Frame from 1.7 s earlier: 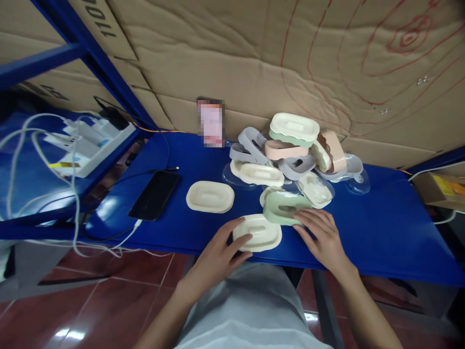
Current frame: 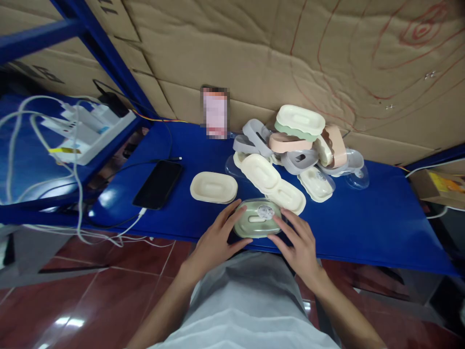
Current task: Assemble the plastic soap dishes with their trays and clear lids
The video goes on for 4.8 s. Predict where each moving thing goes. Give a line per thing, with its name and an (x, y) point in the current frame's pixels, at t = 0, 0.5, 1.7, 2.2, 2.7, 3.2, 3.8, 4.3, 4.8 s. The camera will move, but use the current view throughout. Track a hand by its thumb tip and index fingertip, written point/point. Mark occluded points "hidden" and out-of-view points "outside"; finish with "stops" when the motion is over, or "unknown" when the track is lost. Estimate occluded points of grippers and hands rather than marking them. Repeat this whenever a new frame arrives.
green soap dish: (257, 220) (258, 221) (196, 179) stops
gray soap dish: (299, 160) (299, 160) (299, 160) (300, 160) (299, 190) (304, 227) (259, 225) (255, 220) (264, 222)
cream oval tray: (214, 187) (214, 187) (244, 217) (250, 221) (258, 222) (258, 225) hidden hidden hidden
clear lid with sticker: (260, 215) (259, 218) (196, 174) stops
left hand: (248, 238)/(246, 206) (249, 238)/(248, 212) (208, 192)/(182, 177) (236, 238)/(243, 227) (246, 238)/(251, 222) (243, 240)/(247, 237) (244, 243)/(255, 231) (243, 240)/(250, 227) (238, 191)/(241, 174)
right hand: (273, 235)/(273, 217) (273, 238)/(269, 224) (255, 253)/(246, 232) (305, 177)/(302, 163) (302, 211)/(300, 195) (300, 246)/(299, 230) (258, 248)/(250, 233) (259, 239)/(248, 229) (269, 241)/(260, 230)

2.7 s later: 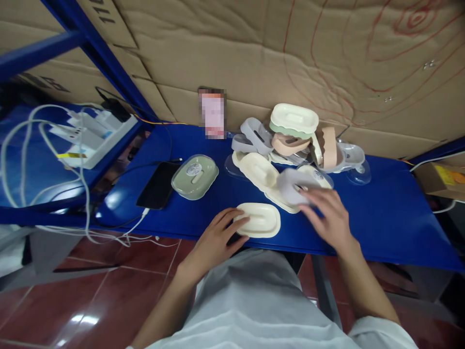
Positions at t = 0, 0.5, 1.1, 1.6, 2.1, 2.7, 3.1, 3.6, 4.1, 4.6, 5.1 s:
green soap dish: (195, 178) (195, 178) (195, 178) (195, 178) (195, 178) (195, 178) (195, 178) (195, 178) (195, 178) (195, 178) (202, 155)
gray soap dish: (296, 187) (303, 224) (257, 224) (254, 218) (262, 220) (268, 223) (259, 224) (263, 227) (255, 230) (196, 220) (199, 192)
cream oval tray: (259, 170) (259, 170) (259, 170) (259, 170) (259, 170) (259, 170) (259, 170) (259, 170) (259, 170) (259, 170) (257, 194)
clear lid with sticker: (195, 174) (195, 174) (195, 174) (195, 174) (195, 174) (195, 174) (195, 174) (195, 174) (195, 174) (195, 174) (201, 150)
clear lid with sticker: (234, 166) (234, 166) (234, 166) (234, 166) (233, 166) (232, 200) (257, 218) (265, 224) (256, 227) (197, 216) (201, 187)
left hand: (246, 235)/(250, 220) (242, 237)/(246, 235) (244, 240)/(253, 228) (243, 237)/(249, 224) (237, 190)/(240, 173) (227, 217)/(225, 205) (247, 235)/(246, 224) (257, 247)/(261, 238) (244, 247)/(249, 241) (201, 235)/(196, 233) (206, 211)/(201, 198)
right hand: (299, 208)/(297, 192) (300, 243)/(297, 227) (258, 245)/(250, 230) (259, 236)/(248, 227) (269, 238)/(259, 228) (271, 242)/(265, 231) (269, 243)/(278, 218) (279, 241)/(275, 223) (273, 243)/(271, 221) (269, 220)/(268, 197) (269, 226)/(263, 210)

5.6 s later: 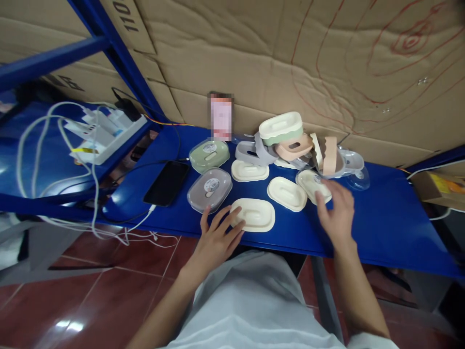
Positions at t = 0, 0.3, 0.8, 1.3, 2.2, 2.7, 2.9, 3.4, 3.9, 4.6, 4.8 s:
pink soap dish: (330, 155) (332, 150) (266, 212) (261, 217) (262, 217) (261, 216) (259, 216) (259, 217) (258, 217) (251, 215) (211, 172)
cream oval tray: (252, 214) (261, 220) (258, 229) hidden hidden hidden hidden hidden hidden hidden hidden
clear lid with sticker: (315, 183) (315, 183) (315, 183) (315, 183) (314, 183) (271, 210) (262, 214) (259, 215) (260, 214) (252, 212) (210, 168)
left hand: (239, 229)/(246, 224) (246, 234)/(254, 228) (246, 231)/(254, 217) (248, 232)/(257, 225) (247, 232)/(255, 226) (248, 232)/(252, 212) (248, 232)/(253, 214) (246, 232)/(250, 214) (247, 232)/(250, 209) (241, 232)/(237, 212) (216, 196)/(188, 176)
right hand: (317, 194)/(320, 179) (328, 163)/(332, 162) (285, 236)/(277, 221) (276, 238)/(266, 227) (312, 192)/(319, 177) (281, 233)/(283, 216) (269, 239)/(264, 221) (270, 237)/(262, 220) (271, 237)/(262, 222) (271, 239)/(276, 217) (271, 236)/(273, 213)

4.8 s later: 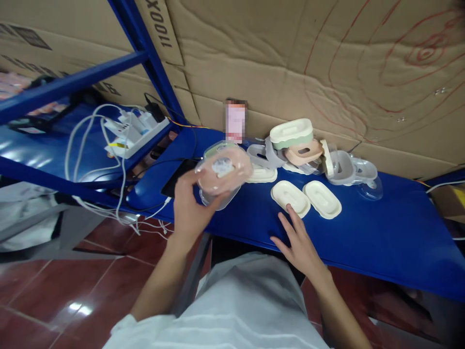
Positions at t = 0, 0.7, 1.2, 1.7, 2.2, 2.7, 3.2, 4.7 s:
pink soap dish: (223, 171) (216, 150) stops
gray soap dish: (274, 153) (274, 153) (274, 153) (274, 153) (274, 153) (274, 153) (272, 152) (273, 206)
cream oval tray: (291, 199) (292, 198) (280, 202) (269, 213) (267, 210) (259, 199) (262, 202) (266, 221)
cream oval tray: (323, 199) (323, 199) (322, 197) (305, 197) (310, 194) (299, 192) stops
clear lid with sticker: (222, 167) (215, 144) stops
left hand: (225, 193)/(202, 173) (219, 168)/(196, 137) (261, 226)/(273, 212) (256, 225)/(259, 223) (258, 224)/(259, 221) (252, 215)/(256, 211) (255, 217)/(257, 214) (257, 224)/(263, 208)
right hand: (275, 238)/(278, 214) (278, 232)/(279, 211) (302, 222)/(299, 206) (313, 216)/(307, 204) (282, 192)/(273, 181) (306, 188)/(298, 180) (278, 166)/(278, 154) (287, 227)/(280, 216)

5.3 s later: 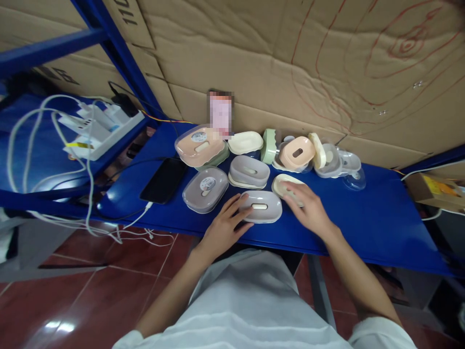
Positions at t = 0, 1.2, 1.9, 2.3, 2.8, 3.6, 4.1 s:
gray soap dish: (260, 207) (262, 216) (262, 215) (262, 214) (217, 187) (202, 181) (202, 181)
gray soap dish: (249, 171) (249, 171) (249, 171) (249, 171) (249, 171) (250, 171) (282, 192)
cream oval tray: (246, 183) (246, 183) (246, 183) (246, 183) (246, 183) (246, 183) (258, 202)
clear lid with sticker: hidden (278, 208) (263, 211) (262, 210) (216, 182) (202, 176) (202, 176)
left hand: (250, 223)/(255, 210) (252, 230)/(254, 204) (252, 232)/(256, 215) (252, 232)/(255, 216) (220, 207)/(203, 196) (251, 213)/(253, 198) (252, 221)/(260, 218)
right hand: (284, 197)/(278, 183) (300, 200)/(298, 212) (271, 234)/(263, 217) (269, 235)/(264, 217) (272, 231)/(275, 209) (262, 192)/(260, 176) (296, 215)/(296, 205)

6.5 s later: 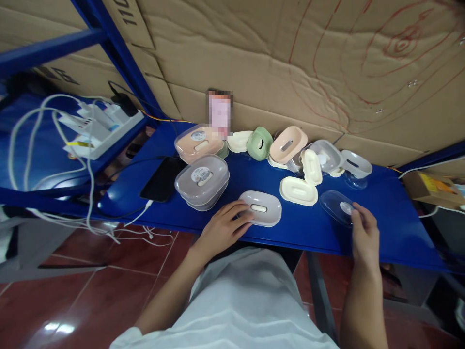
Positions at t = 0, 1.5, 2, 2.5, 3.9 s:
gray soap dish: (260, 208) (258, 209) (254, 173) stops
gray soap dish: (325, 156) (325, 156) (325, 156) (325, 156) (349, 204)
cream oval tray: (299, 191) (299, 191) (296, 190) (271, 207) (264, 205)
cream oval tray: (312, 167) (312, 167) (312, 167) (316, 194) (313, 196)
clear lid with sticker: hidden (260, 206) (256, 169) stops
left hand: (248, 223)/(255, 218) (249, 223)/(252, 209) (256, 203)/(257, 181) (259, 220)/(261, 216) (251, 219)/(253, 216)

